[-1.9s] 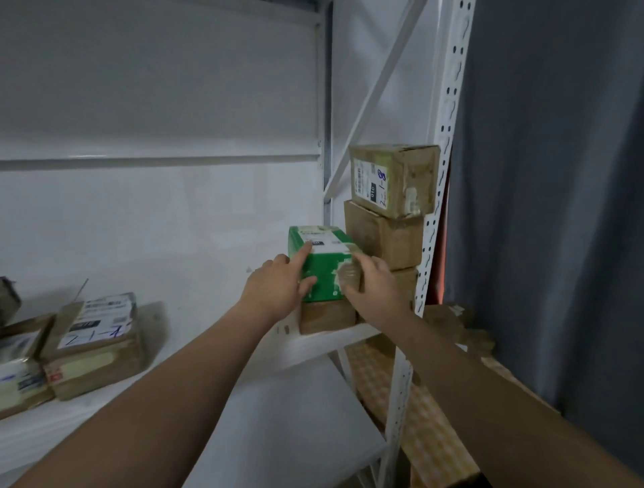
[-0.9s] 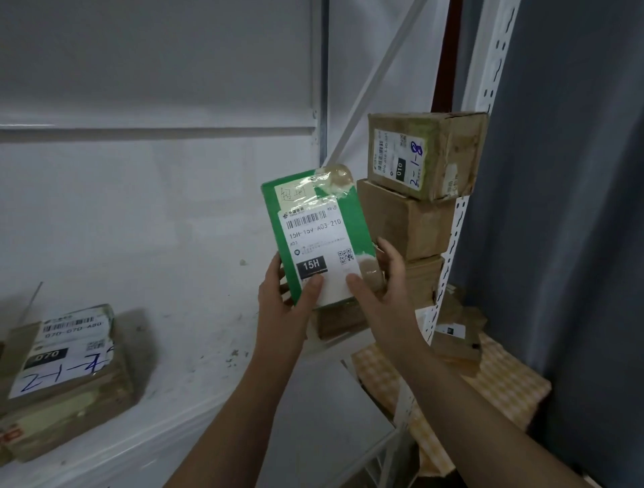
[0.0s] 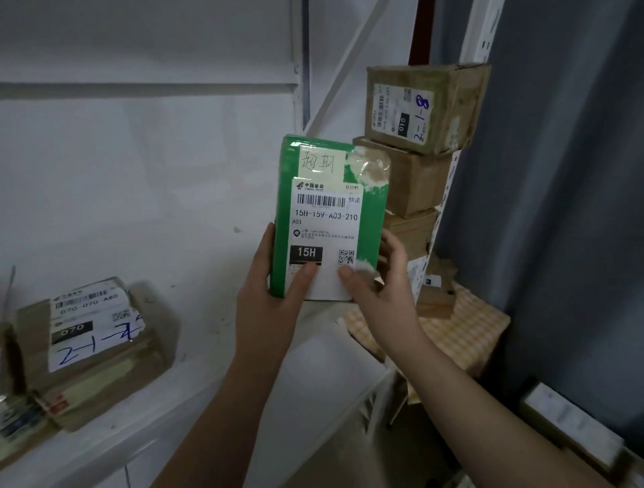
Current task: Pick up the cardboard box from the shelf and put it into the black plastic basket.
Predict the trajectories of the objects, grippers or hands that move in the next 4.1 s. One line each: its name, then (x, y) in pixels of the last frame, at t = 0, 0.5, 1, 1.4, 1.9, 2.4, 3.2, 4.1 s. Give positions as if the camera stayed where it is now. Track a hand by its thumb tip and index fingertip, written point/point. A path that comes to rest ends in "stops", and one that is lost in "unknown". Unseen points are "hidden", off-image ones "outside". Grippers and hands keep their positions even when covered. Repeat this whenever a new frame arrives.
green box with white label: (329, 217) (577, 349) outside hidden outside outside outside outside
left hand: (312, 264)/(276, 224) (461, 348)/(411, 279) outside outside outside outside outside outside
right hand: (341, 269)/(372, 227) (492, 353)/(537, 310) outside outside outside outside outside outside

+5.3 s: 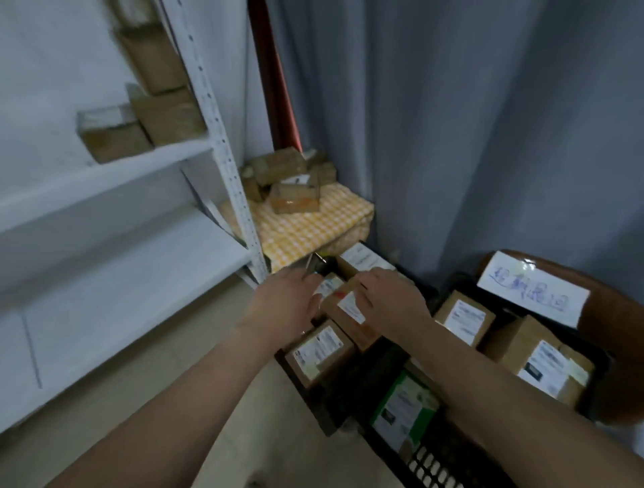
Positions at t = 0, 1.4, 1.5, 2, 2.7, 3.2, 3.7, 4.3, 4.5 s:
brown box marked 4-1-6 in red: (114, 134) (70, 106) (59, 100) outside outside outside outside outside outside
left hand: (322, 289)/(325, 271) (93, 140)/(90, 128) (87, 139)/(88, 133) (16, 146)/(4, 130) outside outside outside outside (29, 53)/(23, 26)
right hand: (355, 286)/(354, 278) (113, 126)/(126, 116) (107, 119)/(118, 118) (61, 124)/(65, 115) outside outside outside (6, 71)/(5, 56) (68, 30)/outside

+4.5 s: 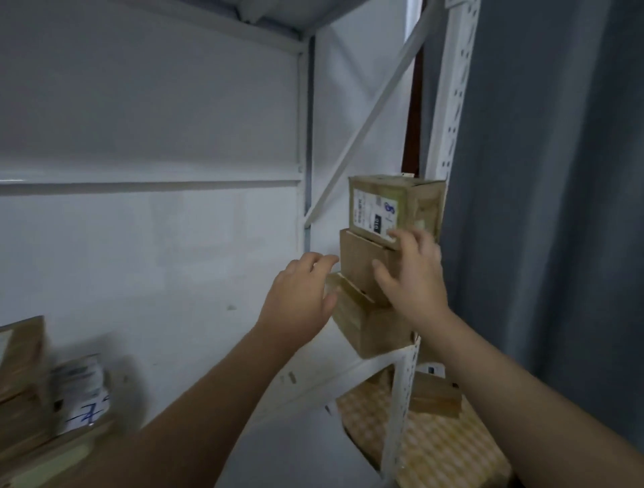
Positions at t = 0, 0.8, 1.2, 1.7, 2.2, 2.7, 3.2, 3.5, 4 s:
taped brown box marked 2-1-8: (395, 209) (392, 184) (394, 169) (370, 182) (255, 292) (170, 384) (188, 421) stops
brown box marked 4-3-5: (367, 262) (367, 262) (367, 262) (367, 262) (367, 262) (367, 262) (367, 262) (367, 262) (383, 262)
left hand: (337, 283)/(336, 254) (391, 215)/(374, 202) (409, 217)/(364, 172) (365, 229)/(338, 191) (273, 352)/(220, 301) (164, 431)/(155, 411) (253, 373)/(247, 359) (358, 328)/(347, 299) (385, 236)/(371, 242)
right hand: (376, 260)/(390, 230) (428, 192)/(451, 178) (431, 192)/(442, 193) (401, 212)/(412, 187) (282, 313)/(292, 276) (196, 393)/(199, 365) (292, 341)/(291, 321) (388, 294)/(392, 276) (411, 240)/(409, 242)

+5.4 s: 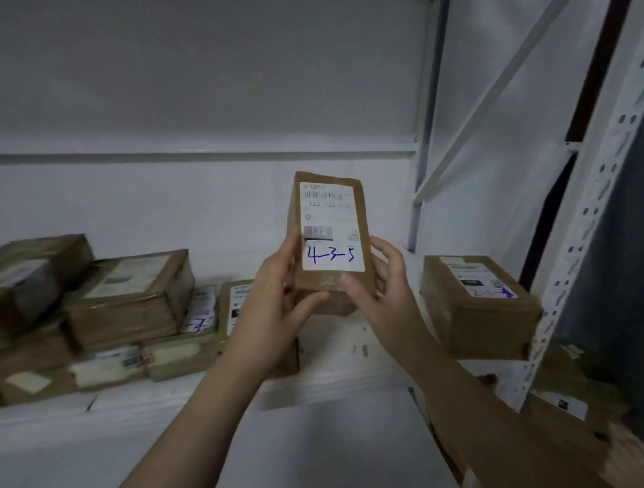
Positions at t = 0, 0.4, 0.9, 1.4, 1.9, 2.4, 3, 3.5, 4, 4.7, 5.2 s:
brown box marked 4-3-5: (330, 241) (240, 280) (240, 271) (243, 281) (243, 281) (243, 281) (243, 281) hidden hidden hidden hidden
brown box marked 2-1-5: (480, 305) (480, 305) (480, 305) (480, 305) (502, 299) (488, 324) (529, 377) outside hidden hidden hidden
left hand: (332, 295)/(304, 229) (217, 292)/(220, 264) (239, 292)/(244, 261) (419, 325)/(415, 312) (477, 316)/(458, 303) (441, 381)/(428, 342) (447, 412)/(441, 373) outside unknown
right hand: (342, 278)/(362, 240) (243, 292)/(252, 255) (277, 295)/(295, 248) (498, 319)/(495, 299) (539, 328)/(546, 327) (515, 393)/(522, 344) (542, 447)/(581, 428) outside unknown

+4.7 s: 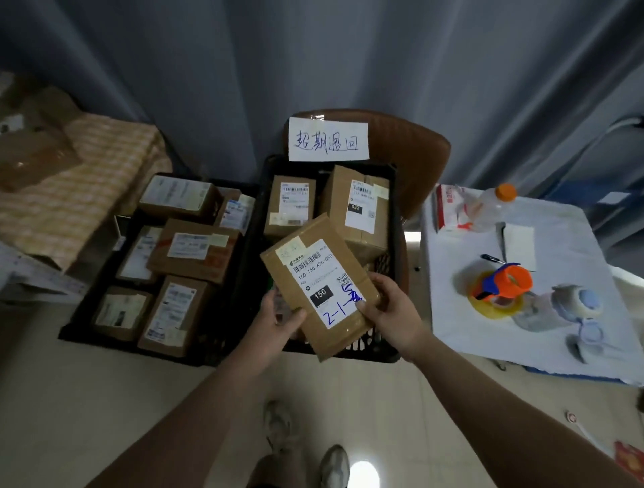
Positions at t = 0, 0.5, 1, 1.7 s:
brown box marked 2-1-5: (321, 285) (289, 269) (281, 283) (282, 289)
left hand: (307, 309)/(284, 281) (267, 276)/(260, 248) (259, 299)/(256, 277) (255, 312)/(257, 296)
right hand: (356, 301)/(363, 275) (305, 294)/(320, 280) (298, 298)/(317, 268) (296, 296)/(309, 284)

